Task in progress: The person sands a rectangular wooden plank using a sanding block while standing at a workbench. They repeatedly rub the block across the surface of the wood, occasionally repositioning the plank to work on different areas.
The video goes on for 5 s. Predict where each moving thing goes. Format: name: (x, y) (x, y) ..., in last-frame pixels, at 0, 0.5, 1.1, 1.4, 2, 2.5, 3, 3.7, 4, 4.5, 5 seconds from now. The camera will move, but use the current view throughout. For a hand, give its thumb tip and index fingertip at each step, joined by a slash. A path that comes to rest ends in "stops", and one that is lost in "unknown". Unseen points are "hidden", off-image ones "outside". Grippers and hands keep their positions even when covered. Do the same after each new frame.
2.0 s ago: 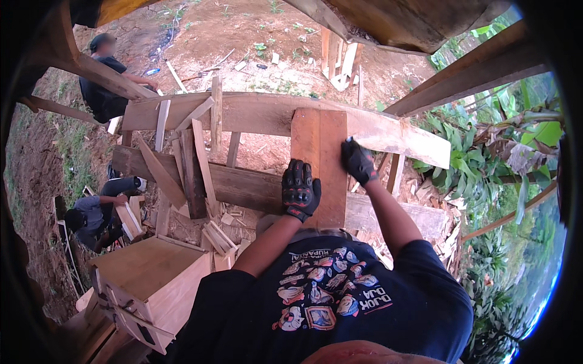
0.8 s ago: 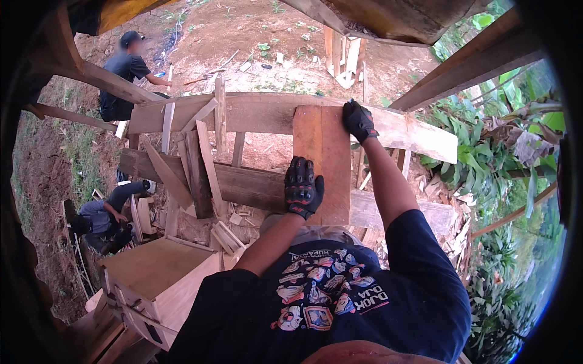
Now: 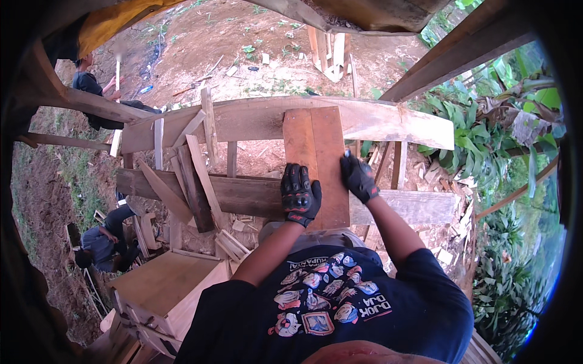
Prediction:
folded sandpaper piece: (346, 157) (345, 136) (346, 135) (342, 102) (350, 191) (345, 162) (349, 221) (344, 213) (365, 202) (347, 223) (359, 201)
right hand: (343, 159)/(345, 159) (341, 138)/(344, 139) (343, 137)/(345, 138) (338, 104)/(340, 103) (347, 195)/(348, 194) (343, 167)/(346, 162) (346, 222)/(344, 223) (344, 223)/(341, 211) (362, 209)/(362, 202) (341, 230)/(341, 224) (350, 208)/(355, 213)

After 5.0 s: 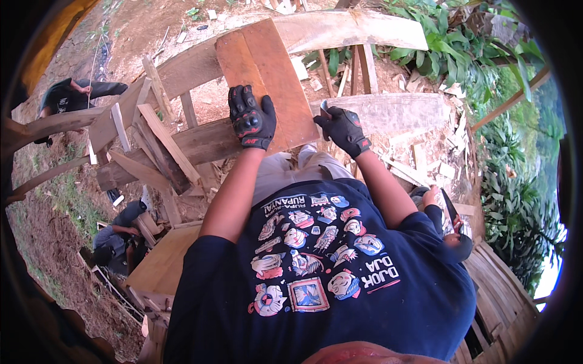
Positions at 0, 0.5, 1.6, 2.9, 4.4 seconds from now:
folded sandpaper piece: (325, 110) (312, 118) (311, 106) (311, 109) (313, 126)
right hand: (316, 119)/(325, 125) (312, 135)/(313, 125) (306, 113)/(310, 114) (307, 119)/(309, 119) (310, 136)/(315, 137)

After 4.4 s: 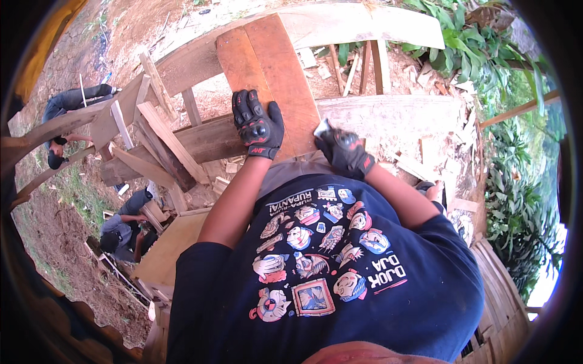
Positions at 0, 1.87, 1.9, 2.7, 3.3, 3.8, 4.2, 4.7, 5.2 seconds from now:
folded sandpaper piece: (322, 130) (276, 12) (276, 12) (311, 89) (308, 87) (305, 81) (283, 16) (322, 120) outside
right hand: (319, 142)/(324, 142) (277, 17)/(280, 18) (277, 19)/(281, 20) (307, 99)/(311, 99) (306, 102)/(310, 96) (303, 92)/(305, 90) (278, 26)/(284, 27) (319, 132)/(321, 130) outside

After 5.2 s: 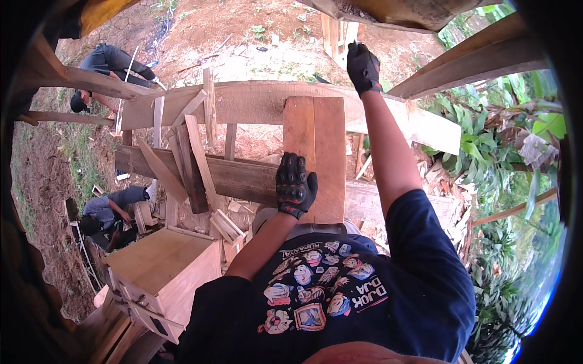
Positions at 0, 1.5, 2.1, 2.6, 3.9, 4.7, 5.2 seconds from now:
reddish-brown wooden box: (314, 159) (313, 161) (301, 201) (299, 188) stops
folded sandpaper piece: (353, 45) (392, 228) (384, 218) (360, 190) (359, 168) (363, 176) (357, 155)
left hand: (312, 176)/(302, 159) (295, 131)/(281, 139) (317, 170)/(297, 170) (304, 150)/(285, 158) (318, 174)/(303, 164) stops
right hand: (348, 49)/(351, 54) (387, 228)/(387, 229) (379, 218)/(377, 221) (364, 193)/(358, 198) (353, 175)/(356, 175) (354, 182)/(358, 179) (356, 153)/(360, 157)

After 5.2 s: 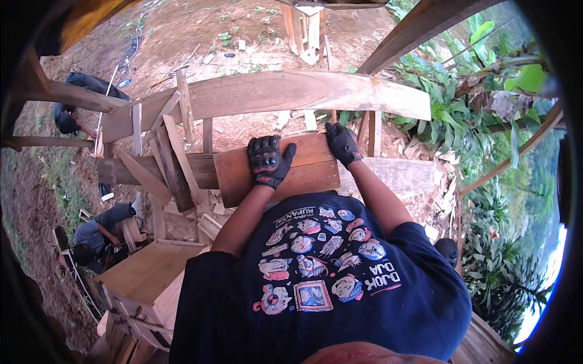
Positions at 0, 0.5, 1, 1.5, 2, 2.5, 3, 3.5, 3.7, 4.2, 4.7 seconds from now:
folded sandpaper piece: (329, 128) (330, 125) (327, 123) (331, 133) (340, 141) (334, 149) (330, 145) (329, 159) (329, 143) (336, 150) (334, 153)
right hand: (327, 125)/(332, 130) (326, 123)/(332, 129) (324, 123)/(330, 130) (329, 132)/(333, 136) (338, 142)/(337, 145) (331, 145)/(334, 139) (329, 124)/(331, 129) (329, 135)/(333, 143) (326, 125)/(331, 118) (333, 134)/(335, 132) (331, 146)/(338, 131)

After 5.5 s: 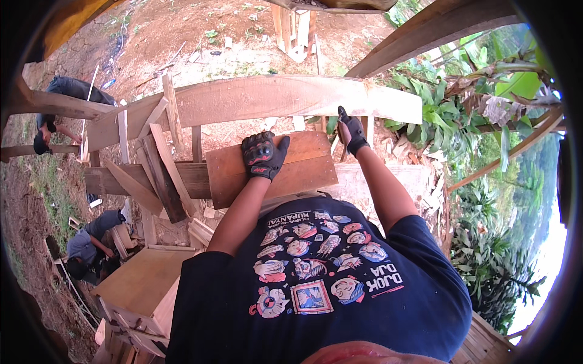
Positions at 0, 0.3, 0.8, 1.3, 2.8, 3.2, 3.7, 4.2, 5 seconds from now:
reddish-brown wooden box: (271, 168) (279, 171) (269, 180) stops
folded sandpaper piece: (343, 133) (354, 152) (327, 153) (325, 161) (329, 173) (330, 174) (332, 172) stops
left hand: (285, 139)/(269, 139) (287, 148)/(271, 147) (284, 154)/(269, 150) (283, 156)/(270, 153) (286, 160)/(272, 157) stops
right hand: (334, 119)/(338, 121) (339, 138)/(341, 138) (325, 133)/(326, 130) (322, 136)/(321, 137) (329, 150)/(329, 152) stops

